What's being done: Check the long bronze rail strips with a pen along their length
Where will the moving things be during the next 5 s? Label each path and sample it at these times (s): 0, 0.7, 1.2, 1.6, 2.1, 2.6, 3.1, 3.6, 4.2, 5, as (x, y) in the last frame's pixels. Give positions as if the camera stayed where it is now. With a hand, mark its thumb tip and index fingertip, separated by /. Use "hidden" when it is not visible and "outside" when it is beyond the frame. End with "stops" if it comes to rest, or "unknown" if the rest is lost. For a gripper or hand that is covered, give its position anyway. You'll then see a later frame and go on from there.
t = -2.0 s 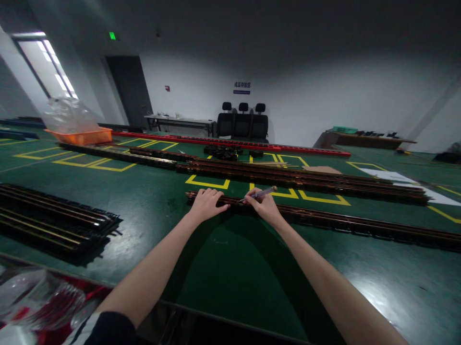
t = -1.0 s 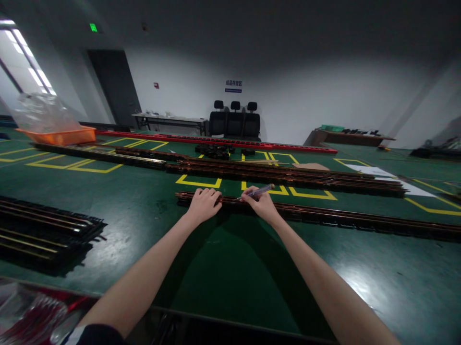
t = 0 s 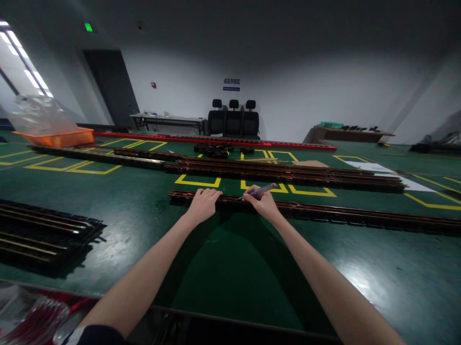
long bronze and black rail strip: (328, 213) (326, 212) (325, 213) (326, 214) (326, 214) (324, 213) (319, 212) (316, 211) stops
left hand: (214, 199)/(223, 195) (211, 200)/(222, 195) (215, 201)/(221, 195) (225, 203)/(220, 196) (223, 202)/(220, 196) (223, 201)/(221, 195) (217, 199)/(221, 195) (215, 199)/(221, 195) (214, 199)/(221, 194) (228, 204)/(222, 195)

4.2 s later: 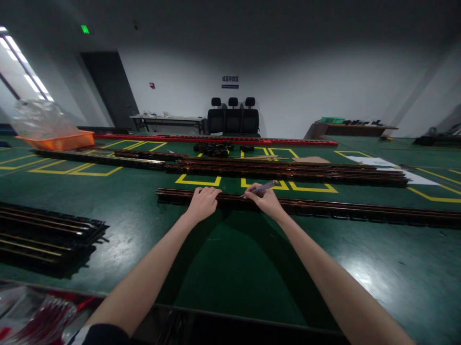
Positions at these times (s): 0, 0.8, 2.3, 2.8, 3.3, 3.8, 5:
long bronze and black rail strip: (317, 208) (317, 209) (308, 207) (307, 207) (306, 207) (306, 206) (297, 205)
left hand: (215, 198)/(222, 193) (229, 203)/(222, 194) (218, 197)/(223, 192) (217, 198)/(225, 192) (224, 200)/(224, 193) (230, 201)/(223, 194) (219, 197)/(224, 192)

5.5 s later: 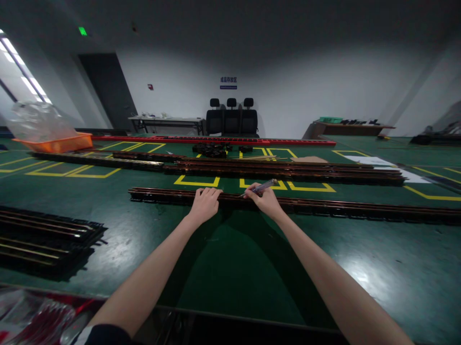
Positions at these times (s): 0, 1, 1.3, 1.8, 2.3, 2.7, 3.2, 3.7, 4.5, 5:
long bronze and black rail strip: (293, 205) (293, 206) (293, 205) (289, 205) (284, 205) stops
left hand: (216, 199)/(223, 192) (228, 201)/(221, 194) (227, 201)/(220, 194) (223, 199)/(224, 192) (218, 198)/(223, 193) (218, 198)/(223, 193) (218, 199)/(223, 193) (217, 199)/(223, 193) (217, 199)/(223, 193) (227, 201)/(223, 194)

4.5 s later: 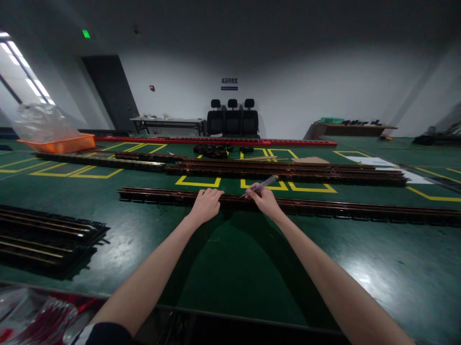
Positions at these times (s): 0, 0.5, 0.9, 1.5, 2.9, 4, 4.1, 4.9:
long bronze and black rail strip: (285, 206) (284, 207) (284, 206) (281, 206) (273, 205) (271, 204) (271, 204) (265, 205)
left hand: (218, 200)/(224, 194) (228, 202)/(224, 195) (231, 202)/(223, 195) (228, 201)/(222, 195) (219, 198)/(224, 193) (218, 199)/(224, 193) (218, 199)/(225, 193) (222, 201)/(224, 193)

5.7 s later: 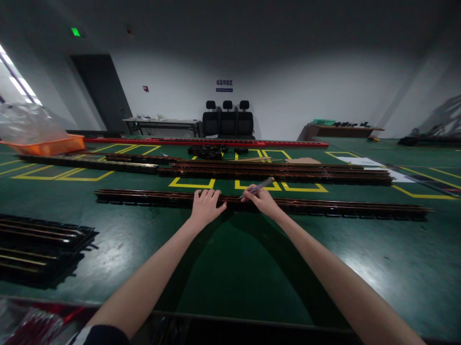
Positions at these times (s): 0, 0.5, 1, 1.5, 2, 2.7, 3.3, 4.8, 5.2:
left hand: (226, 202)/(221, 194) (223, 200)/(222, 195) (219, 199)/(221, 192) (217, 199)/(223, 194) stops

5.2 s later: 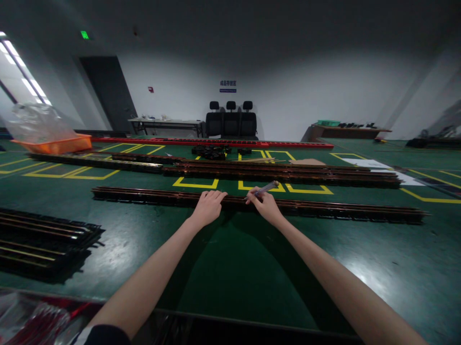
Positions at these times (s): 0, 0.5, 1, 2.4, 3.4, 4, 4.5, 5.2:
long bronze and black rail strip: (256, 205) (256, 205) (255, 205) (255, 205) (256, 205) (252, 204) (247, 204) (243, 204)
left hand: (220, 202)/(227, 194) (220, 201)/(227, 194) (220, 202)/(227, 194) (220, 201)/(227, 194) (233, 203)/(225, 197) (230, 202)/(227, 196) (225, 200)/(228, 195) (222, 201)/(228, 194)

